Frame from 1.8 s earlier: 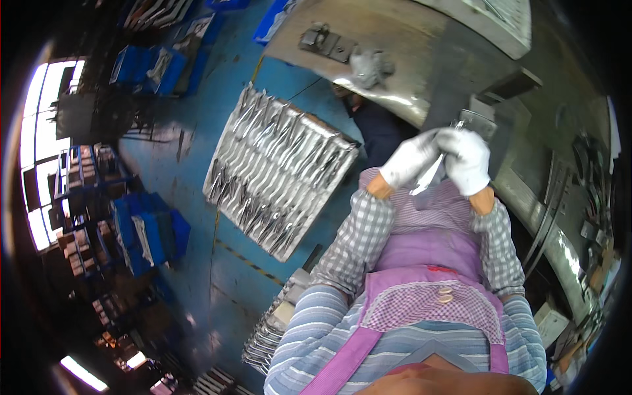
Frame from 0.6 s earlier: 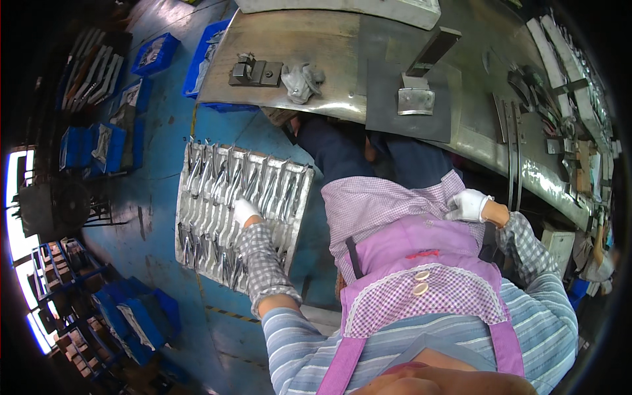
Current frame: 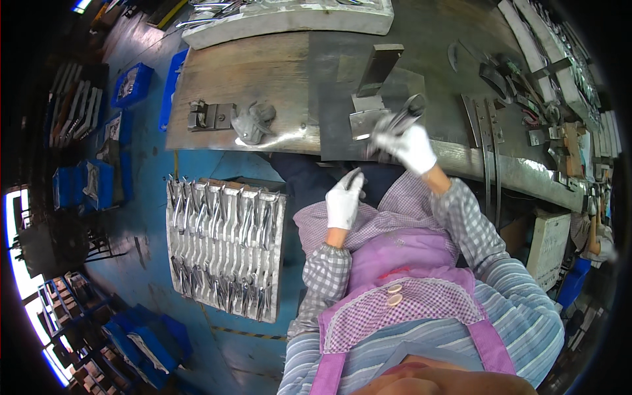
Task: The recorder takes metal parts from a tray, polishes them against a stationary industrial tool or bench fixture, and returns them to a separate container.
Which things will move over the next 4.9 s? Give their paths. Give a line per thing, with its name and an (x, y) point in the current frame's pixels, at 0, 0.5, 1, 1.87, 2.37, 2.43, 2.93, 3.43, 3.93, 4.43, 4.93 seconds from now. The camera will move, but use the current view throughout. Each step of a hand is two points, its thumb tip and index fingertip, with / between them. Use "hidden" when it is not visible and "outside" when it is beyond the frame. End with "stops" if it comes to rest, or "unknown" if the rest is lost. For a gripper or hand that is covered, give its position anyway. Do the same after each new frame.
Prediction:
polished metal handle: (397, 124) (374, 95) (362, 100) (365, 97) (235, 223) (233, 217) hidden hidden hidden hidden hidden
polished metal handle: hidden hidden hidden hidden hidden hidden (224, 210) (334, 185) (378, 90) (363, 101) (369, 106)
left hand: (360, 179)/(360, 175) (343, 135)/(339, 130) (358, 126)/(348, 125) (353, 127)/(340, 128) (238, 229)/(233, 227) (235, 228)/(233, 226) (232, 191)/(221, 196) (300, 194)/(306, 187) (353, 136)/(344, 129) (361, 128)/(350, 132) (356, 132)/(347, 132)
right hand: (371, 143)/(374, 138) (362, 113)/(372, 106) (387, 118)/(385, 104) (382, 117)/(381, 108) (334, 189)/(328, 181) (338, 186)/(332, 178) (369, 194)/(365, 186) (325, 197)/(312, 176) (371, 114)/(372, 99) (384, 130)/(384, 119) (365, 126)/(362, 109)

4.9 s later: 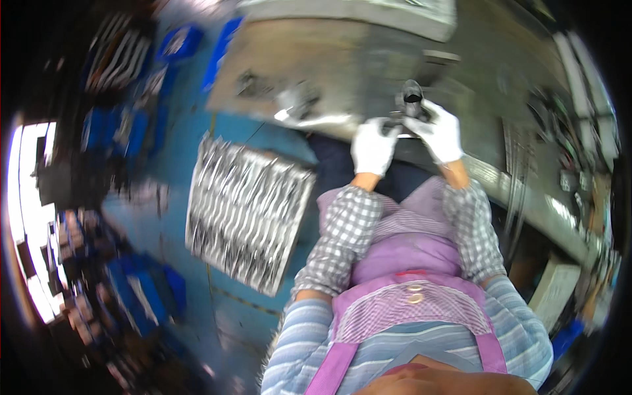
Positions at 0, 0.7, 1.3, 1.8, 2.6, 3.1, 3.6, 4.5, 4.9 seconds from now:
polished metal handle: (412, 107) (254, 173) hidden hidden hidden hidden hidden hidden hidden
polished metal handle: hidden hidden hidden (230, 187) (436, 96) (405, 96) (407, 100) (240, 190) hidden
left hand: (395, 129)/(387, 126) (258, 171)/(256, 170) (260, 179)/(259, 182) (241, 194)/(237, 195) (393, 155)/(394, 150) (402, 124)/(389, 125) (403, 124)/(388, 125) (250, 193)/(247, 192) (253, 177)/(250, 176)
right hand: (405, 125)/(405, 108) (363, 175)/(356, 174) (365, 178)/(360, 177) (362, 182)/(356, 180) (418, 108)/(423, 100) (430, 123)/(430, 110) (425, 131)/(429, 122) (351, 177)/(347, 166) (368, 182)/(364, 174)

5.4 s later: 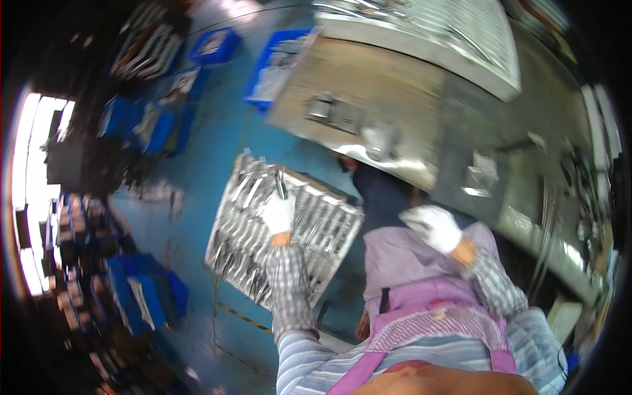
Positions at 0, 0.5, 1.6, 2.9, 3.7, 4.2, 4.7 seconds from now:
polished metal handle: (280, 188) (493, 158) (457, 149) (436, 135) (549, 162) (541, 159) (541, 158)
left hand: (298, 193)/(288, 197) (439, 203)/(440, 196) (446, 169)/(440, 164) (459, 172)/(447, 169) (531, 281)/(535, 267) (540, 233)/(549, 214) (533, 222)/(546, 196)
right hand: (412, 229)/(405, 219) (480, 179)/(484, 174) (477, 173)/(484, 157) (487, 177)/(488, 169) (561, 177)/(562, 172) (557, 177)/(558, 173) (521, 258)/(527, 251)

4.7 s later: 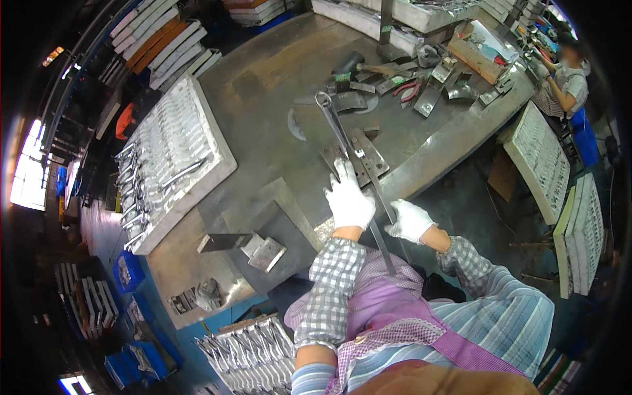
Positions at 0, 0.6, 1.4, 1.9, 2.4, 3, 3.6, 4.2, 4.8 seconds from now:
polished metal handle: (335, 123) (335, 123) (335, 123) (277, 209) (269, 219) (264, 222) (264, 225) (265, 213) (267, 207)
left hand: (362, 195)/(345, 164) (385, 234)/(377, 198) (368, 189)/(336, 163) (293, 277)/(281, 268) (256, 263)/(252, 261) (263, 256)/(259, 260) stops
right hand: (387, 229)/(392, 211) (402, 220)/(396, 197) (356, 149)/(358, 130) (257, 253)/(259, 242) (254, 256)/(255, 242) (279, 249)/(273, 242) (276, 245)/(273, 239) (275, 237)/(268, 228) (274, 239)/(266, 228)

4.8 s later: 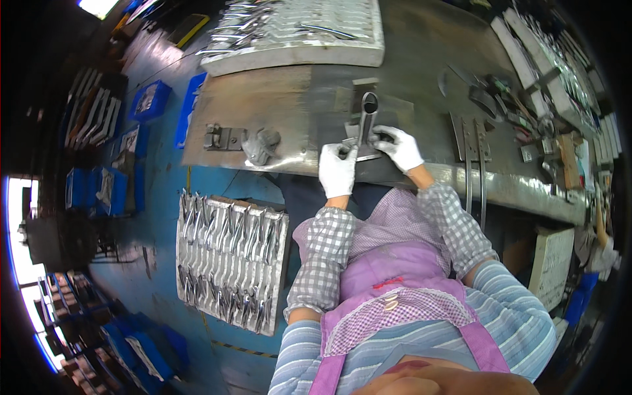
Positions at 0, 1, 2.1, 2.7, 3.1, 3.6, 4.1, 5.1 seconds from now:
polished metal handle: (366, 118) (267, 177) (369, 166) (363, 122) (355, 126) (357, 127) (360, 122) (280, 176)
left hand: (356, 149)/(347, 152) (277, 184)/(279, 184) (337, 190)/(352, 200) (356, 150)/(347, 148) (353, 149)/(344, 150) (352, 150)/(342, 151) (355, 151)/(344, 150) (277, 180)/(290, 183)
right hand: (377, 143)/(376, 129) (265, 186)/(267, 173) (355, 165)/(348, 154) (382, 146)/(381, 136) (375, 153)/(378, 141) (375, 147)/(378, 141) (369, 145)/(369, 132) (265, 166)/(267, 169)

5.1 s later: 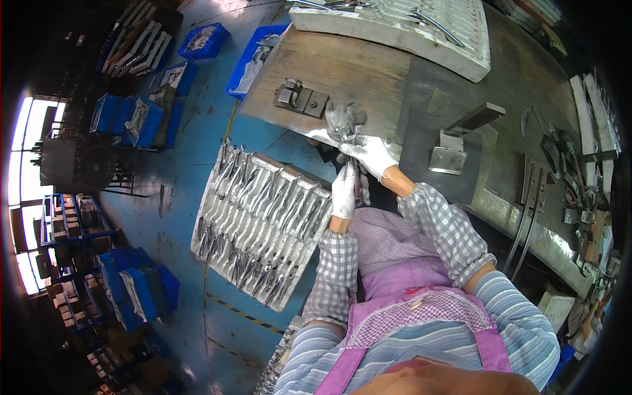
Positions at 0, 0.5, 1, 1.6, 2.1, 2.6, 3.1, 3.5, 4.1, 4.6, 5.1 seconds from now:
polished metal handle: (352, 161) (356, 155) (468, 143) (446, 131) (444, 135) (443, 133) (450, 135) (457, 154) (251, 182) hidden hidden
polished metal handle: hidden hidden hidden hidden hidden hidden hidden hidden hidden (224, 193) (423, 190)
left hand: (349, 165)/(360, 172) (364, 167)/(368, 175) (422, 181)/(426, 182) (435, 159)/(426, 155) (435, 160)/(424, 157) (432, 159)/(421, 157) (437, 159)/(425, 156) (438, 167)/(429, 156) (257, 176)/(252, 171) (234, 203)/(234, 203) (412, 216)/(412, 206)
right hand: (342, 147)/(340, 150) (385, 159)/(373, 145) (450, 155)/(453, 148) (454, 172)/(458, 164) (454, 171)/(456, 166) (454, 168)/(458, 161) (459, 164)/(463, 158) (452, 163)/(451, 154) (416, 172)/(405, 166) (414, 175)/(404, 168) (412, 209)/(412, 193)

